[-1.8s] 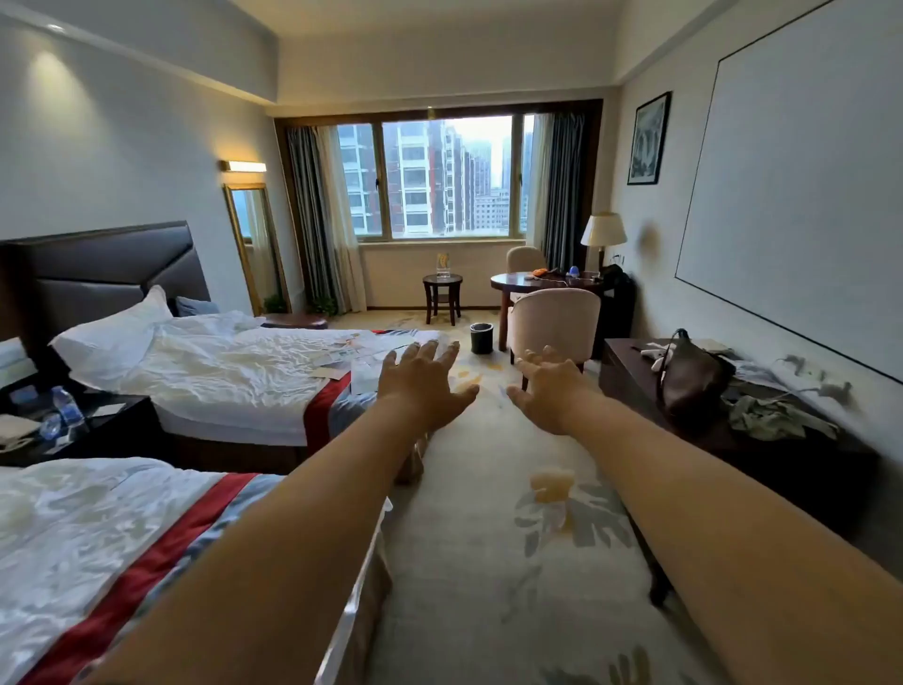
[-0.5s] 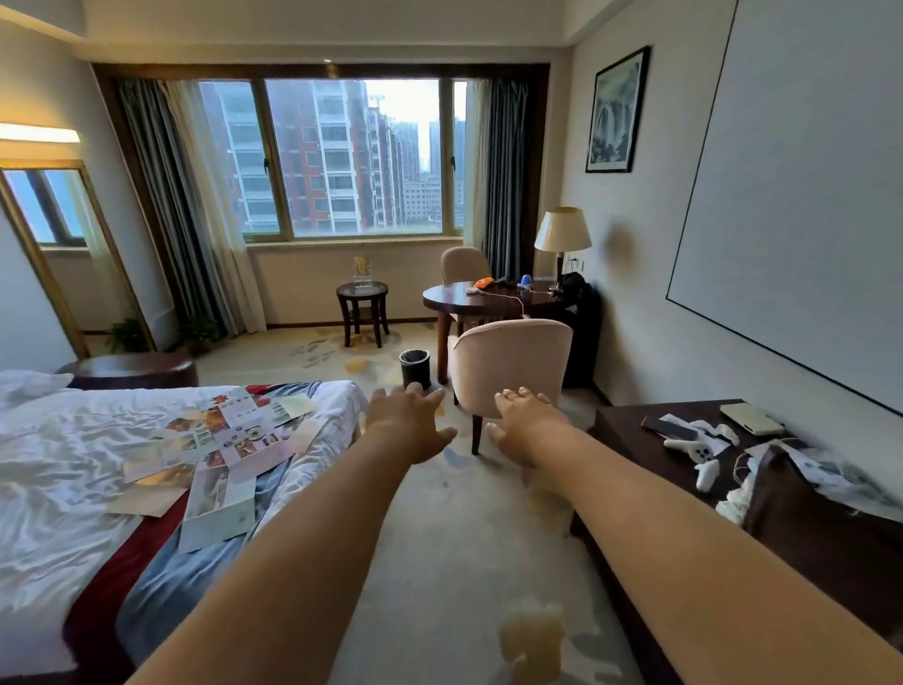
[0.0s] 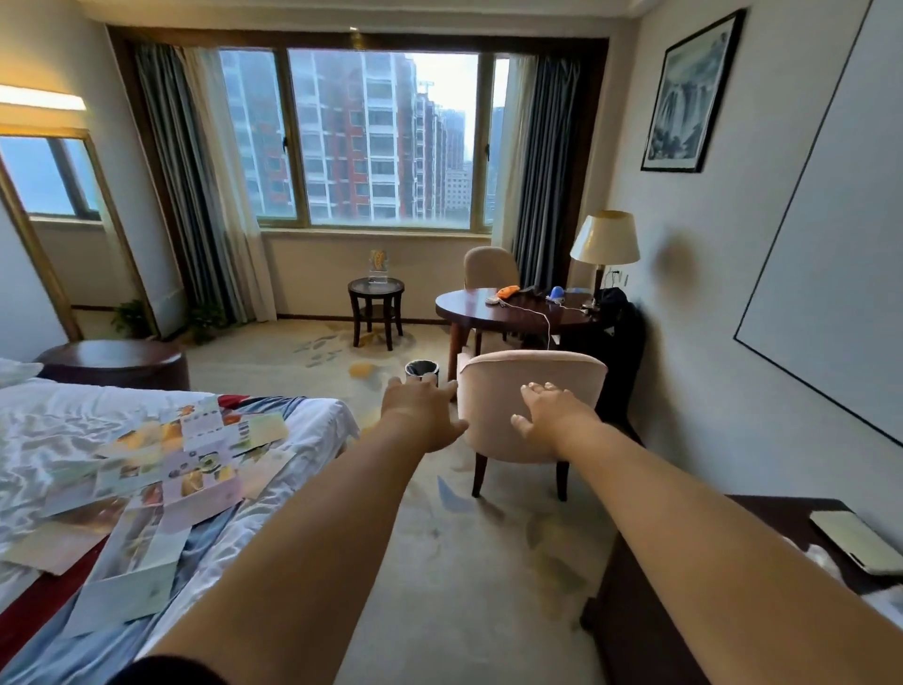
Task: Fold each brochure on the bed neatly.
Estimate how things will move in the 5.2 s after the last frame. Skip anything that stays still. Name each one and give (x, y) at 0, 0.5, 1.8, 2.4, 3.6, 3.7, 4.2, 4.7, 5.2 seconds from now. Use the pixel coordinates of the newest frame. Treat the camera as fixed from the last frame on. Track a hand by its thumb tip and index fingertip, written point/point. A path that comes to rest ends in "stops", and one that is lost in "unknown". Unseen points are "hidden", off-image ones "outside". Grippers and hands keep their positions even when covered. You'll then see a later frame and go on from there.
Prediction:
purple food brochure with crab cover: (202, 463) (202, 463) (202, 463) (202, 463) (202, 463) (202, 463) (200, 454) (217, 472) (204, 489)
left hand: (470, 419)/(454, 379) (465, 303)/(456, 287) (172, 327)/(136, 326) (94, 354)/(53, 356) (206, 475)/(186, 485) (212, 480)/(192, 489) (202, 485)/(185, 496) (189, 518)/(161, 523) (173, 545)/(140, 561)
right hand: (514, 412)/(524, 380) (493, 307)/(497, 284) (186, 312)/(167, 301) (104, 345)/(84, 337) (209, 469)/(198, 474) (216, 474)/(207, 479) (224, 485)/(207, 486) (217, 507)/(193, 522) (203, 494)/(186, 494)

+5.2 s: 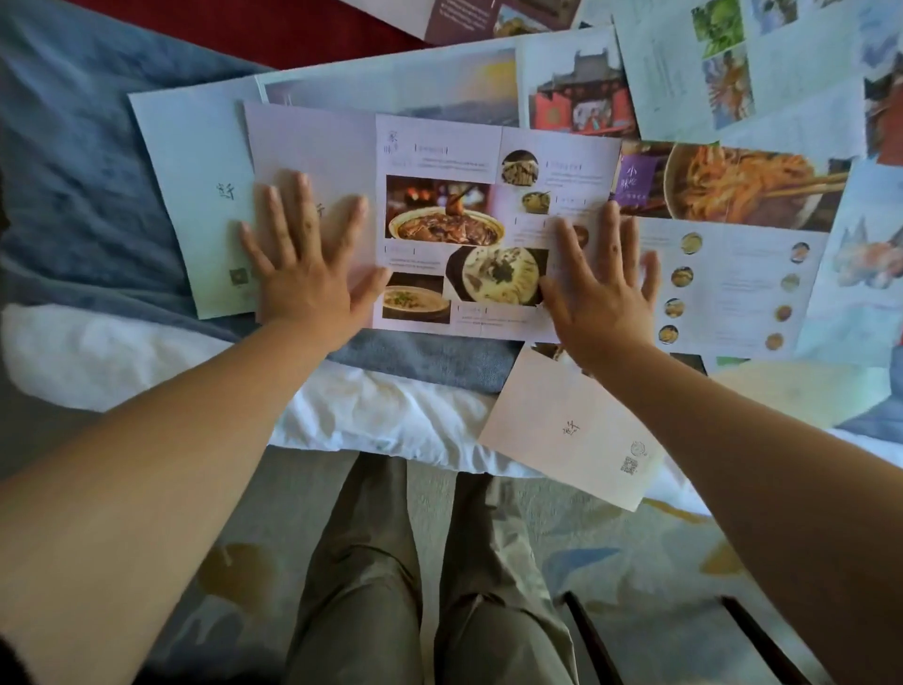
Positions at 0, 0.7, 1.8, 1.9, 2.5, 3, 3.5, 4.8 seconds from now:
purple food brochure with crab cover: (600, 243) (593, 239) (591, 242) (612, 241) (717, 257) (712, 255) (519, 239) (509, 223)
left hand: (385, 265)/(348, 194) (418, 236)/(345, 158) (450, 235)/(378, 150) (480, 237)/(409, 143) (630, 261)/(609, 184) (630, 252)/(606, 184) (414, 236)/(377, 168) (451, 233)/(358, 148)
right hand: (549, 278)/(569, 220) (541, 277)/(568, 220) (505, 248)/(506, 179) (536, 249)/(560, 185) (655, 311)/(691, 257) (648, 309)/(685, 257) (473, 309)/(475, 256) (510, 249)/(535, 189)

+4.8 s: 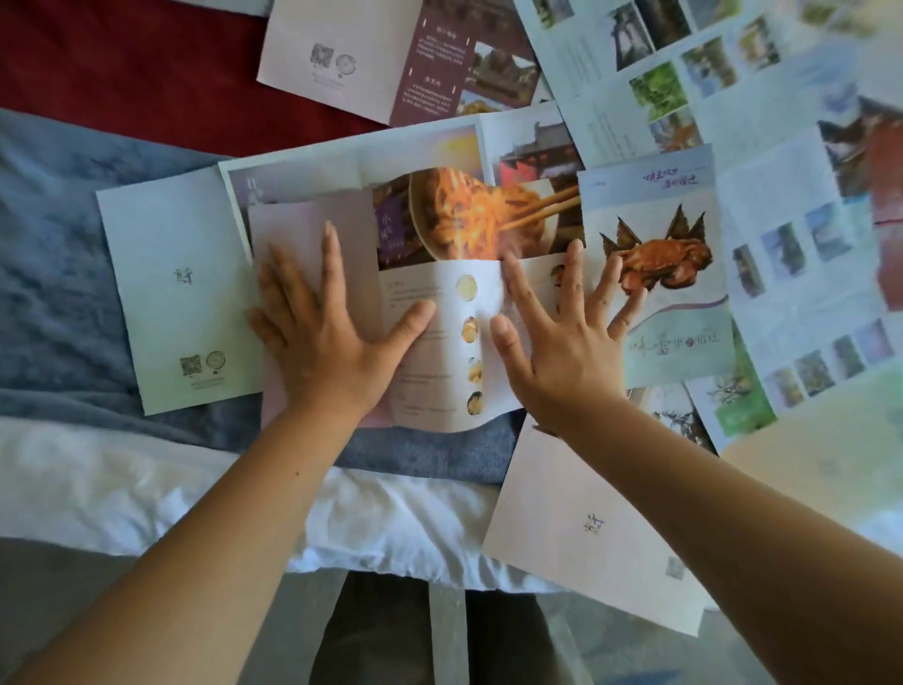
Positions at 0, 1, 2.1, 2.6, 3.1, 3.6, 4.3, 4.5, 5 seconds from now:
purple food brochure with crab cover: (494, 290) (593, 308) (702, 329) (609, 315) (407, 317) (398, 320) (209, 282) (222, 292) (227, 293)
left hand: (427, 302)/(326, 226) (487, 331)/(430, 233) (707, 353)/(683, 278) (612, 335)/(587, 255) (412, 344)/(345, 259) (409, 355)/(341, 268) (210, 329)/(170, 255) (229, 347)/(195, 292) (233, 350)/(209, 295)
right hand: (496, 315)/(517, 251) (584, 320)/(584, 270) (734, 373)/(768, 324) (649, 359)/(674, 303) (461, 358)/(464, 299) (422, 349)/(431, 287) (243, 349)/(231, 273) (245, 365)/(244, 301) (258, 365)/(271, 296)

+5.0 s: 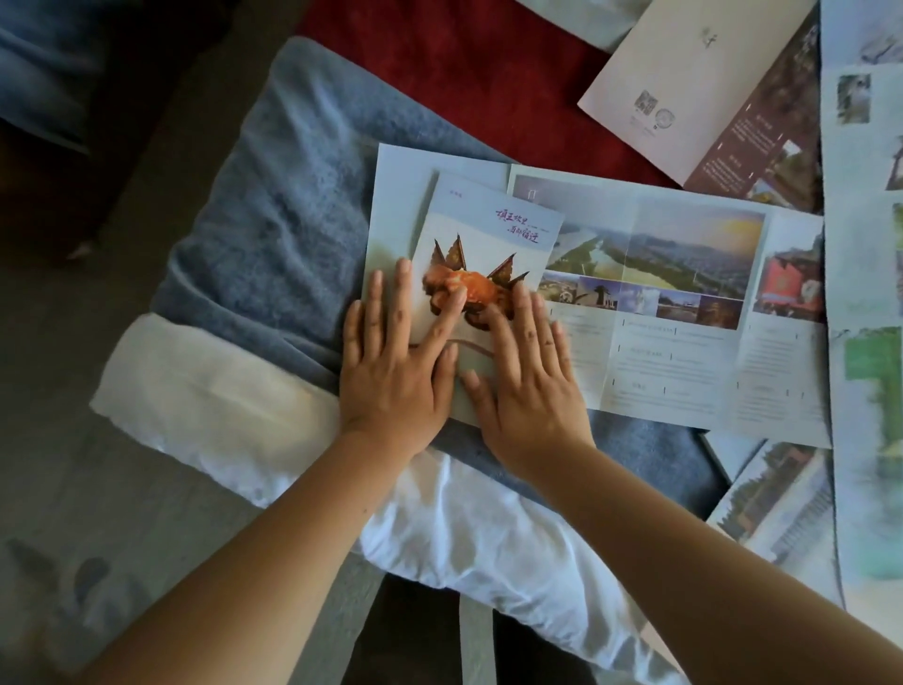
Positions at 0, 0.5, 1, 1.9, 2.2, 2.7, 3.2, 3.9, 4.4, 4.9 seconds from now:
purple food brochure with crab cover: (473, 290) (463, 291) (456, 286) (400, 289) (406, 287) (374, 285) stops
green and tan brochure with blossom cover: (868, 325) (868, 325) (868, 325) (868, 325) (868, 325) (868, 325) outside (871, 401) (861, 389) (879, 441)
light blue brochure with river landscape photo: (741, 322) (816, 285) outside stops
left hand: (449, 343)/(451, 285) (438, 334)/(441, 275) (485, 356)/(470, 290) (422, 381)/(394, 278) (429, 369)/(398, 271) (590, 343)/(586, 284) (885, 432)/(895, 379) outside (868, 604)/(863, 534) (824, 407)/(853, 350)
right hand: (473, 367)/(501, 305) (634, 323)/(667, 268) (498, 365)/(487, 300) (452, 309)/(431, 215) (444, 301)/(429, 215) (686, 302)/(739, 235) (891, 433)/outside (895, 537)/(878, 457) outside (876, 487)/outside

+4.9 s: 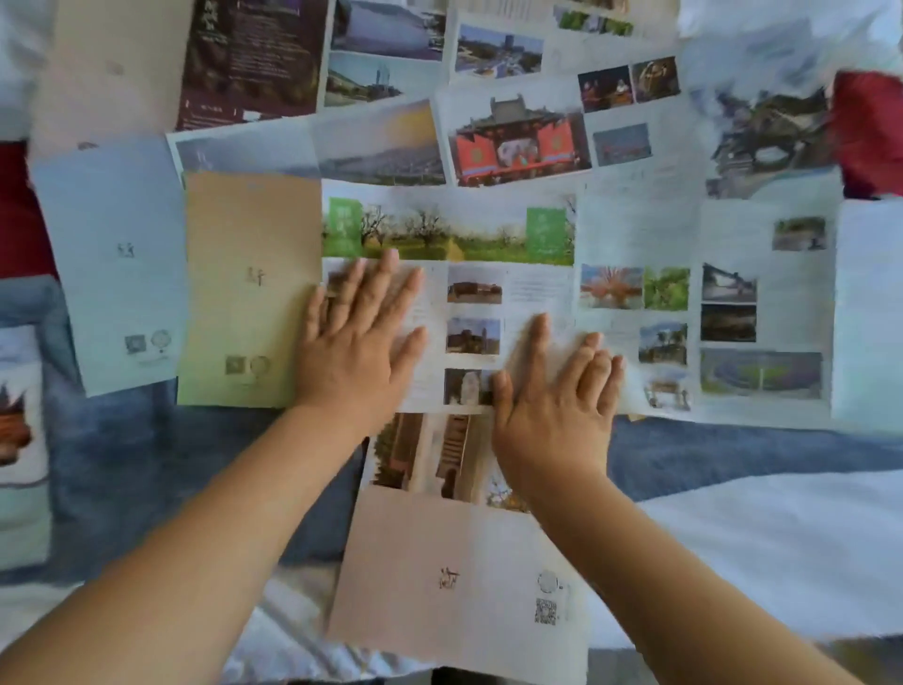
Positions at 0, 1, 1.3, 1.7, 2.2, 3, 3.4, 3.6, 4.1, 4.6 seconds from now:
green and tan brochure with blossom cover: (576, 299) (445, 338) (476, 332) (486, 330) (473, 323) (541, 323) (544, 323) (539, 320) (416, 334) (435, 331)
left hand: (416, 325)/(406, 263) (190, 416)/(167, 353) (141, 422)/(89, 364) (86, 422)/(27, 366) (96, 447)/(11, 353) (283, 415)/(250, 321) (396, 391)/(358, 322) (379, 393)/(352, 324) (186, 444)/(143, 378) (187, 418)/(120, 353)
right hand: (504, 367)/(553, 310) (329, 395)/(341, 328) (329, 394)/(343, 326) (204, 404)/(207, 338) (213, 390)/(195, 328) (424, 363)/(441, 303) (466, 370)/(468, 307) (466, 368)/(489, 302) (362, 398)/(372, 327) (362, 396)/(366, 328)

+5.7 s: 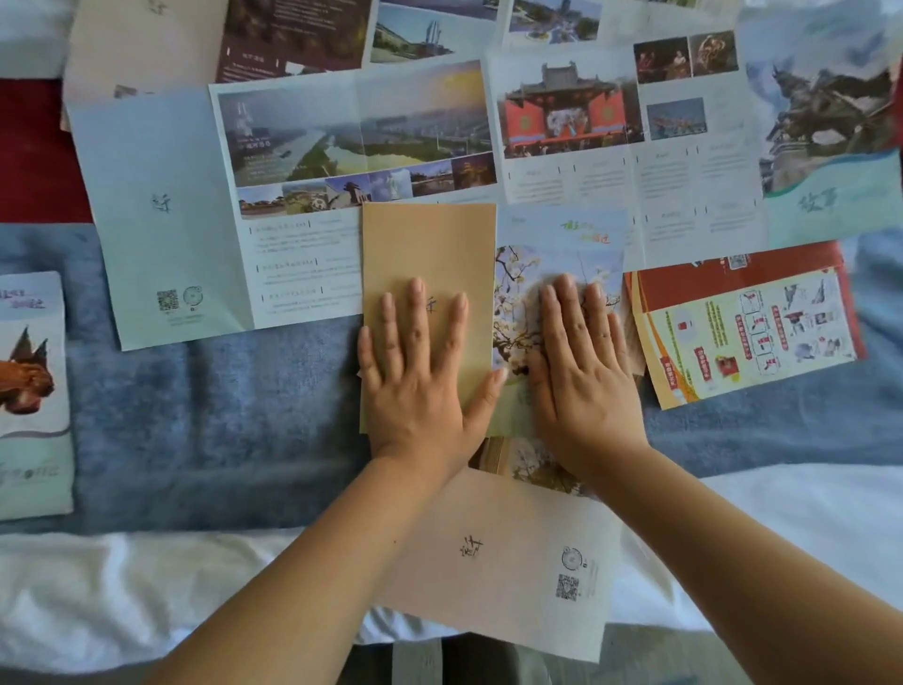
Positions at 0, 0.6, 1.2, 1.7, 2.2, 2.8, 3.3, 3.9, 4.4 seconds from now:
green and tan brochure with blossom cover: (494, 321) (490, 317) (326, 320) (202, 371) (229, 364) (76, 396) outside outside (27, 378)
left hand: (497, 369)/(449, 298) (501, 374)/(458, 295) (338, 352)/(302, 279) (187, 401)/(118, 335) (224, 407)/(182, 349) (50, 459)/(27, 362) outside outside (69, 433)/(23, 382)
right hand: (541, 351)/(559, 290) (529, 347)/(544, 286) (358, 322)/(351, 262) (235, 402)/(224, 338) (253, 398)/(240, 338) (99, 442)/(97, 381) outside (6, 405)/outside (57, 343)/(53, 346)

